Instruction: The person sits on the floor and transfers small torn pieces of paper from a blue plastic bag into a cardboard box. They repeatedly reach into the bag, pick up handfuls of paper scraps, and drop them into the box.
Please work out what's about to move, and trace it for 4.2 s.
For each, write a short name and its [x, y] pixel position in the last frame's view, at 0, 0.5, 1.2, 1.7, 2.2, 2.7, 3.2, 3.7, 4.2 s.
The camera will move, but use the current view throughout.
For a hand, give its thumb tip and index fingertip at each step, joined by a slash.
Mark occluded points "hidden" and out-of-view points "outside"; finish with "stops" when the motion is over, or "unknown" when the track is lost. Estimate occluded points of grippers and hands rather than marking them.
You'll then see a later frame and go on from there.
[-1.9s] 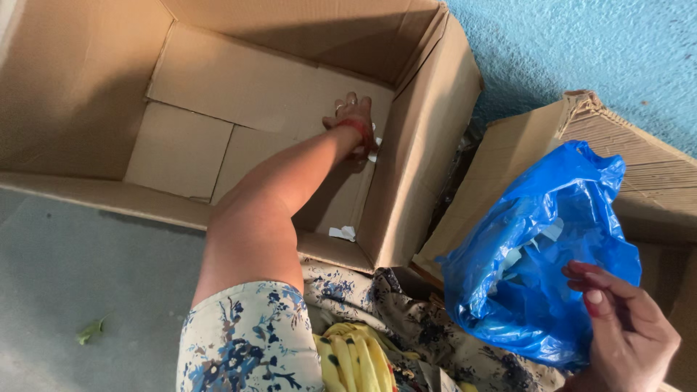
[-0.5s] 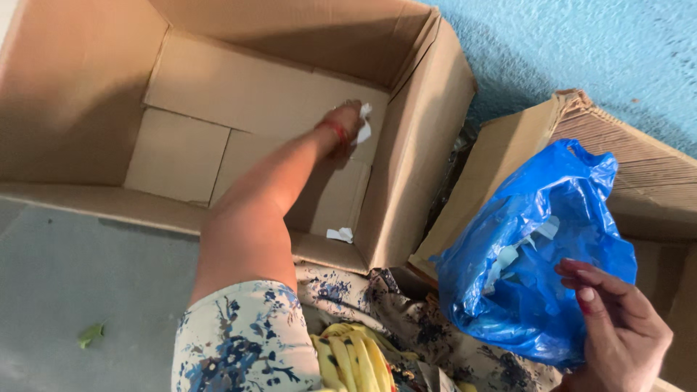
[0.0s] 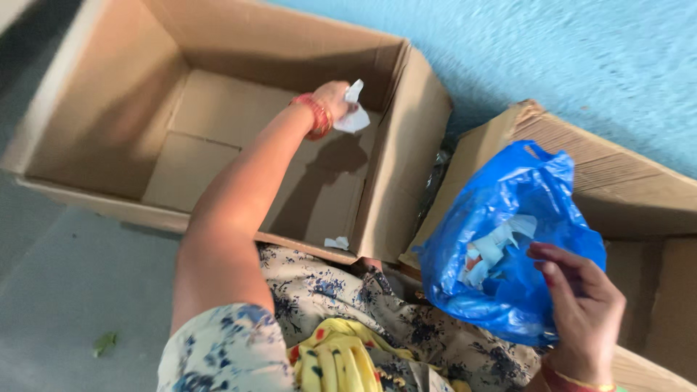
handful of white paper scraps: [353, 111] [474, 226] [512, 270] [510, 261] [510, 264] [510, 257] [498, 269] [511, 271] [503, 273]
left hand: [355, 108]/[349, 100] [488, 223]/[490, 219] [517, 260]/[522, 255] [519, 249]/[515, 243] [518, 254]/[515, 248] [511, 243]/[506, 239] [505, 249]/[504, 244] [521, 256]/[516, 248] [517, 264]/[518, 253]
right hand: [548, 266]/[545, 252] [538, 260]/[531, 247] [577, 259]/[571, 255] [559, 256]/[559, 250] [552, 256]/[549, 251] [554, 249]/[553, 252] [521, 272]/[530, 261] [556, 267]/[572, 252] [520, 265]/[537, 257]

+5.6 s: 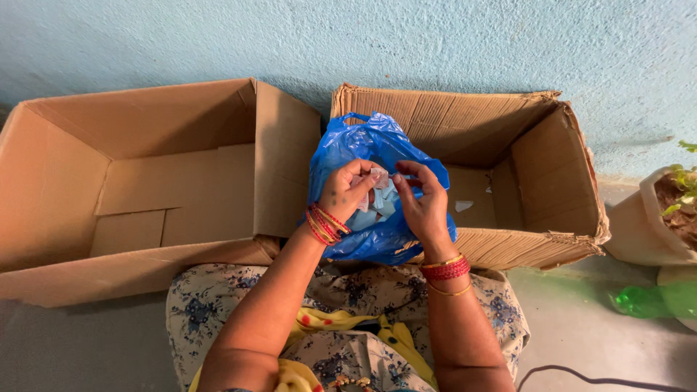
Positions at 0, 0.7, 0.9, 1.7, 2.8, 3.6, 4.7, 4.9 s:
large smooth cardboard box: [156, 192] [156, 192] [156, 192] [156, 192] [176, 174] [177, 184] [187, 193] [187, 193]
pile of torn paper scraps: [378, 209] [378, 209] [378, 209] [378, 209] [378, 209] [378, 209] [373, 200] [368, 199]
left hand: [376, 177]/[380, 176] [370, 175]/[379, 156] [382, 192]/[384, 154] [363, 169]/[360, 152] [287, 219]/[281, 187] [292, 218]/[287, 190] [339, 207]/[316, 167] [335, 206]/[312, 165]
right hand: [396, 178]/[400, 165] [375, 202]/[378, 192] [385, 192]/[388, 189] [410, 174]/[411, 178] [408, 175]/[416, 177] [400, 186]/[407, 185] [433, 180]/[440, 172] [433, 164]/[433, 168]

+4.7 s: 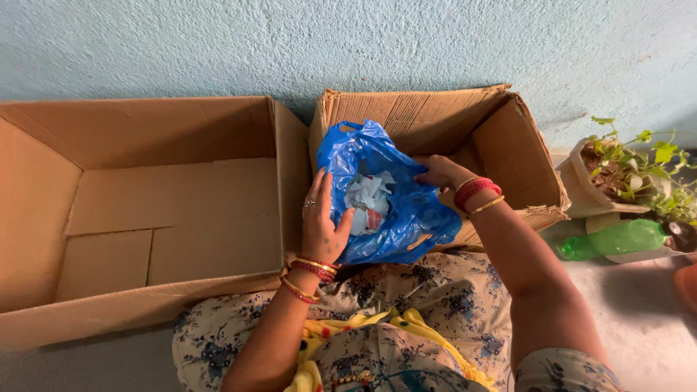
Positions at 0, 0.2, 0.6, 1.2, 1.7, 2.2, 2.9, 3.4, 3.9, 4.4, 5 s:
blue plastic bag: [381, 196] [380, 191] [388, 170] [263, 177] [251, 203] [268, 187] [228, 166] [218, 159] [212, 146] [190, 201] [293, 206]
pile of torn paper scraps: [368, 200] [366, 199] [379, 188] hidden hidden [297, 175] [243, 169] hidden hidden hidden [197, 224]
left hand: [350, 209]/[328, 172] [350, 208]/[327, 170] [347, 212]/[317, 169] [191, 197]/[166, 178] [180, 208]/[165, 188] [179, 197]/[170, 180] [156, 221]/[146, 210] [138, 218]/[155, 203] [114, 220]/[139, 194] [38, 295]/[75, 210] [303, 257]/[292, 216]
right hand: [414, 177]/[417, 170] [415, 163]/[414, 167] [457, 115]/[445, 123] [217, 105]/[232, 115] [236, 164]/[220, 135] [334, 152]/[331, 150] [286, 87]/[290, 94] [259, 98]/[263, 104] [304, 87]/[303, 95] [305, 135]/[310, 127] [379, 164]/[375, 160]

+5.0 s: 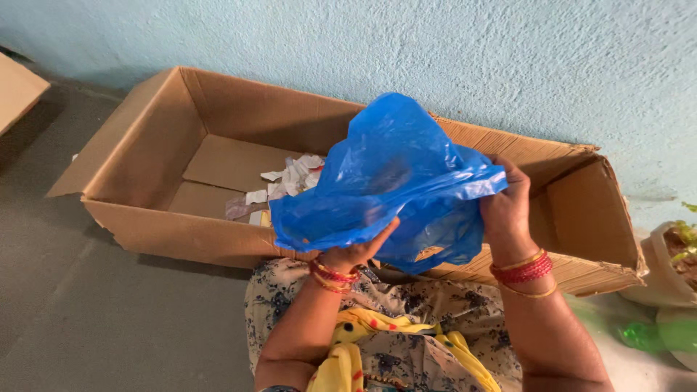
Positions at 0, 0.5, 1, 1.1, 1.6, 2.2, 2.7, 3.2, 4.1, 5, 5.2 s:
blue plastic bag: [390, 185] [391, 190] [473, 194] [459, 193] [459, 190] [449, 181] [435, 188] [446, 181] [439, 183] [442, 186] [436, 185]
left hand: [389, 229]/[389, 192] [342, 191]/[337, 163] [436, 223]/[442, 183] [431, 238]/[437, 198] [452, 138]/[448, 112] [455, 131]/[443, 101] [394, 126]/[383, 128] [441, 208]/[441, 199] [410, 252]/[421, 247] [446, 267]/[445, 237] [447, 262]/[449, 235]
right hand: [473, 168]/[470, 163] [509, 191]/[512, 177] [586, 205]/[589, 195] [555, 209]/[561, 194] [520, 234]/[526, 210] [498, 219]/[503, 194] [503, 213]/[494, 205] [498, 214]/[498, 199] [480, 224]/[479, 216] [473, 223]/[479, 218] [452, 207]/[452, 198]

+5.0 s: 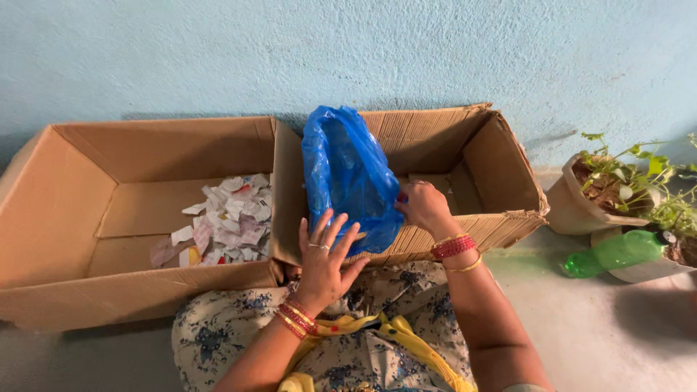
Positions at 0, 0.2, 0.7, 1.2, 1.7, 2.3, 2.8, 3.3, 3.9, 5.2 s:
blue plastic bag: [351, 180] [343, 180] [354, 173] [358, 178] [357, 180] [361, 182] [356, 183] [358, 187] [355, 191] [365, 186]
left hand: [364, 260]/[355, 231] [366, 253]/[361, 228] [359, 252]/[359, 228] [338, 239]/[337, 234] [334, 247]/[336, 242] [351, 250]/[347, 242] [313, 230]/[319, 222] [305, 225]/[312, 225] [308, 108]/[308, 106] [346, 227]/[325, 176]
right hand: [395, 207]/[401, 200] [368, 197]/[367, 188] [388, 176]/[391, 164] [401, 221]/[400, 213] [406, 232]/[395, 218] [422, 235]/[414, 220] [419, 231]/[414, 217] [418, 236]/[415, 213] [412, 239]/[403, 226] [406, 212]/[401, 195]

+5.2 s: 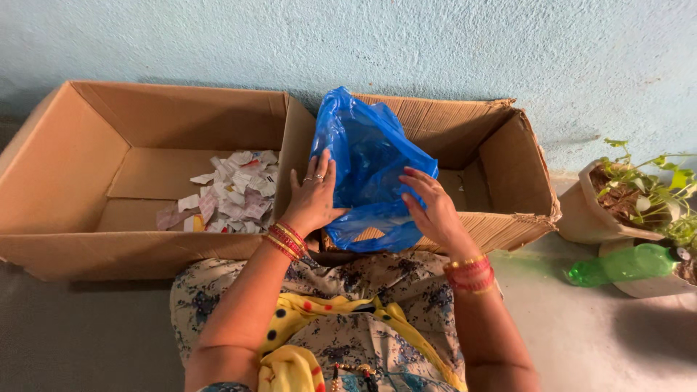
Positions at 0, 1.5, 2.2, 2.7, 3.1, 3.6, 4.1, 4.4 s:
large smooth cardboard box: [155, 180] [155, 180] [150, 176] [153, 182] [157, 184] [154, 179] [176, 178] [177, 181]
left hand: [349, 212]/[332, 159] [304, 216]/[300, 176] [283, 210]/[280, 204] [283, 209]/[282, 205] [285, 214]/[283, 209] [287, 218]/[285, 213] [281, 209]/[276, 180] [298, 208]/[286, 177]
right hand: [409, 199]/[405, 183] [355, 258]/[345, 249] [343, 272]/[340, 261] [330, 274]/[318, 252] [334, 278]/[340, 273] [332, 281]/[338, 267] [325, 278]/[328, 266] [316, 278]/[321, 268]

